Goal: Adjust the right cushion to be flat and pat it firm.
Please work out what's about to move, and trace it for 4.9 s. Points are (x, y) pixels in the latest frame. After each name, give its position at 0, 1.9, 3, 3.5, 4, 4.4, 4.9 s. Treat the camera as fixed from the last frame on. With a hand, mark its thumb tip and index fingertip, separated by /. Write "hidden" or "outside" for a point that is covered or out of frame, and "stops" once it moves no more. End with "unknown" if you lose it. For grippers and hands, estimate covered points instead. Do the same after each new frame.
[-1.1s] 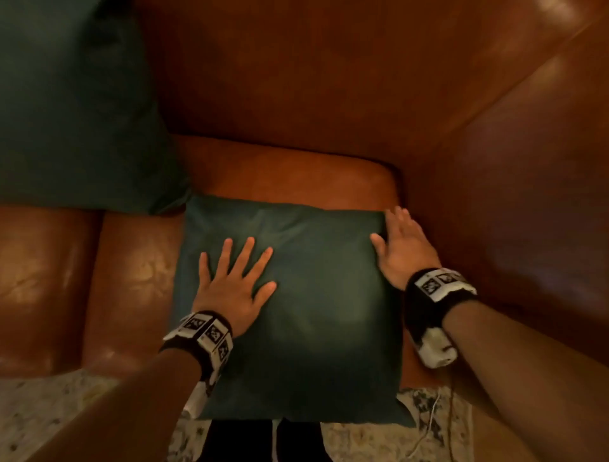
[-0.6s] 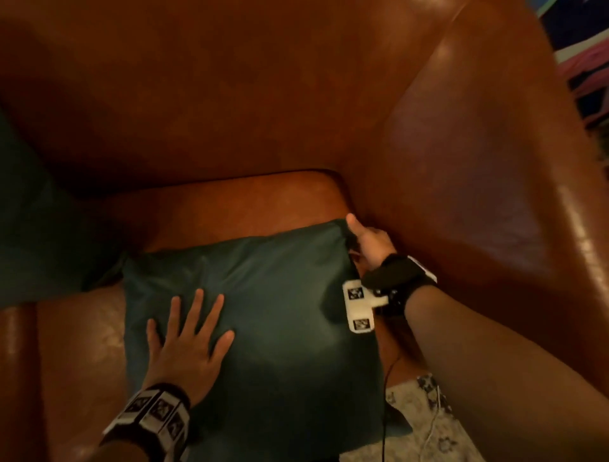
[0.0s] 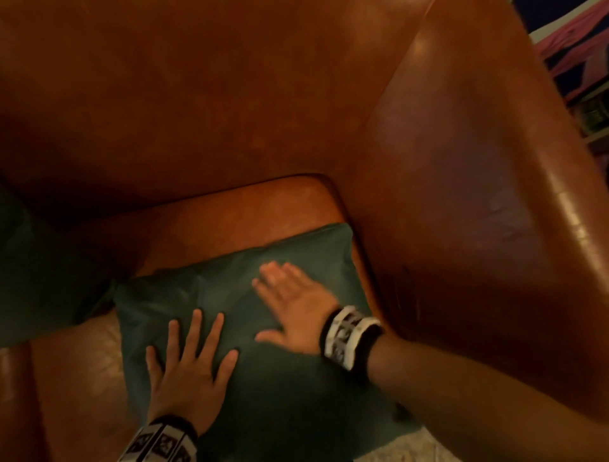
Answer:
dark green square cushion: (262, 362) (272, 378) (266, 379) (260, 362) (249, 331) (206, 170) (216, 159)
left hand: (231, 352)/(216, 312) outside (101, 299)/(141, 286) unknown
right hand: (262, 332)/(267, 280) outside (308, 239)/(291, 252) unknown

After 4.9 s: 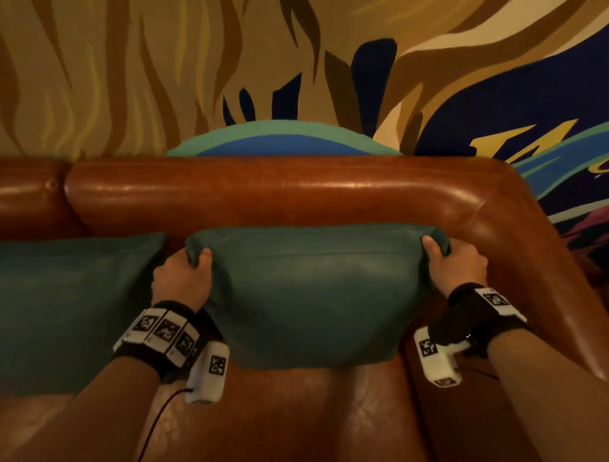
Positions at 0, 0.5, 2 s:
left hand: (206, 249)/(199, 259) (305, 265)/(304, 241) (240, 314)/(254, 324)
right hand: (426, 237)/(430, 249) (320, 267)/(322, 247) (386, 294)/(383, 304)

